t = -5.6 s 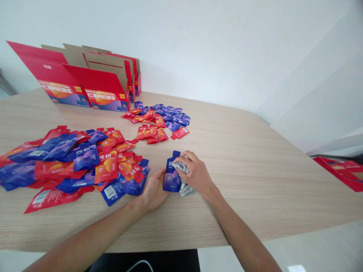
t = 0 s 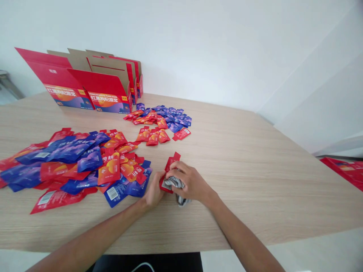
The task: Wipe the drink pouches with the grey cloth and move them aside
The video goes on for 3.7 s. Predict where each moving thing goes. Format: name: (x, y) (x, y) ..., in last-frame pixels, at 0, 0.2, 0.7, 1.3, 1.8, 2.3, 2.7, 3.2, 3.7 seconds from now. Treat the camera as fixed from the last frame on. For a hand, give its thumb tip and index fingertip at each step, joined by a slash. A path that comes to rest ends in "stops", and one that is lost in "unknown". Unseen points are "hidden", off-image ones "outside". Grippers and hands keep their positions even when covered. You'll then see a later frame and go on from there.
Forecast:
grey striped cloth: (178, 189) (178, 194) (190, 170) (195, 167) (179, 188) (186, 175) (178, 192) (181, 186) (186, 176)
red drink pouch: (170, 173) (170, 170) (170, 170) (174, 176) (170, 175) (175, 184) (169, 174) (171, 178) (174, 185)
left hand: (167, 171)/(169, 175) (165, 170)/(168, 174) (167, 164)/(176, 168) (171, 167)/(179, 165) (168, 165)/(175, 168) (174, 170)/(179, 170) (167, 165)/(174, 170) (168, 166)/(177, 170) (174, 170)/(180, 172)
right hand: (171, 184)/(167, 179) (169, 189)/(165, 185) (190, 160)/(186, 155) (195, 158)/(192, 154) (171, 185)/(167, 181) (182, 167)/(176, 163) (169, 189)/(165, 185) (173, 182)/(169, 179) (181, 168)/(176, 164)

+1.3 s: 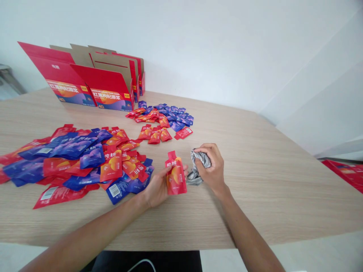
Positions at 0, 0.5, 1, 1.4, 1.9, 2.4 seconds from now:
grey striped cloth: (198, 166) (181, 186) (188, 174) (180, 191) (183, 185) (188, 175)
red drink pouch: (176, 175) (171, 173) (177, 183) (171, 173) (173, 176) (176, 184)
right hand: (198, 157)/(195, 153) (173, 184)/(169, 180) (184, 166)/(179, 161) (171, 188)/(167, 184) (175, 181)/(170, 177) (184, 167)/(178, 162)

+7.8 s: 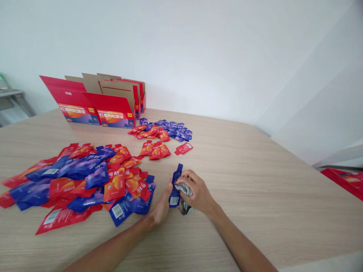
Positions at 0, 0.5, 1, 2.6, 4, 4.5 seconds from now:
grey striped cloth: (184, 196) (190, 188) (183, 207) (200, 188) (190, 214) (190, 203)
left hand: (172, 182)/(181, 184) (177, 184)/(188, 184) (171, 183)/(178, 187) (176, 184)/(176, 180) (171, 181)/(173, 184) (175, 183)/(178, 184)
right hand: (181, 188)/(176, 185) (188, 178)/(184, 175) (175, 201)/(171, 197) (200, 164)/(199, 163) (177, 200)/(171, 197) (181, 188)/(176, 185)

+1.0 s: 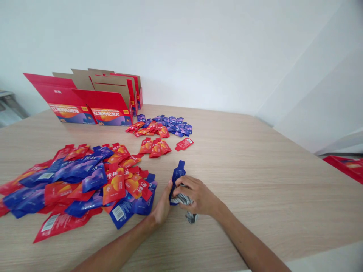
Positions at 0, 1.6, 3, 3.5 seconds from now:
grey striped cloth: (187, 206) (203, 186) (194, 212) (193, 202)
left hand: (173, 182)/(181, 185) (178, 183)/(178, 178) (172, 180)/(175, 183) (176, 182)/(180, 182)
right hand: (178, 201)/(174, 197) (203, 161)/(201, 159) (180, 199)/(174, 196) (184, 186)/(178, 183)

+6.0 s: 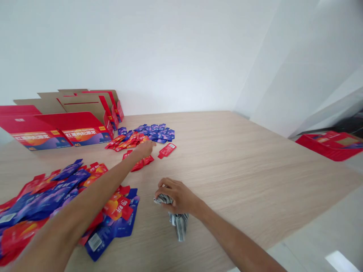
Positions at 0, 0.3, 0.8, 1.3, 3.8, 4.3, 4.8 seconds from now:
grey striped cloth: (175, 214) (176, 213) (176, 208) (172, 204) (170, 226) (169, 208) (166, 212)
blue drink pouch: (161, 141) (161, 141) (167, 138) hidden hidden hidden (158, 212)
right hand: (160, 203)/(156, 199) (160, 204)/(156, 195) (163, 197)/(158, 192) (165, 190)/(161, 187) (159, 220)/(153, 218) (163, 198)/(158, 196) (160, 201)/(155, 199)

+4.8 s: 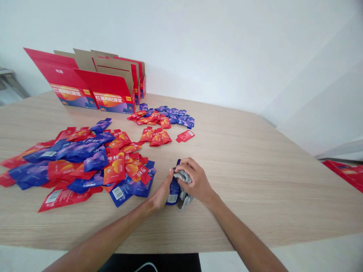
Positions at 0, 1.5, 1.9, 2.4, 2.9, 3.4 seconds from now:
grey striped cloth: (184, 187) (189, 195) (190, 181) (185, 194) (183, 200) (187, 187)
blue drink pouch: (174, 185) (173, 171) (179, 182) (174, 173) (171, 167) (176, 175)
left hand: (174, 166)/(182, 168) (169, 164)/(176, 165) (179, 170)/(183, 170) (173, 165)/(174, 168) (167, 161)/(170, 163) (175, 166)/(176, 167)
right hand: (178, 177)/(175, 174) (176, 186)/(174, 183) (186, 168)/(182, 165) (175, 182)/(172, 178) (171, 193)/(168, 188) (180, 177)/(175, 173)

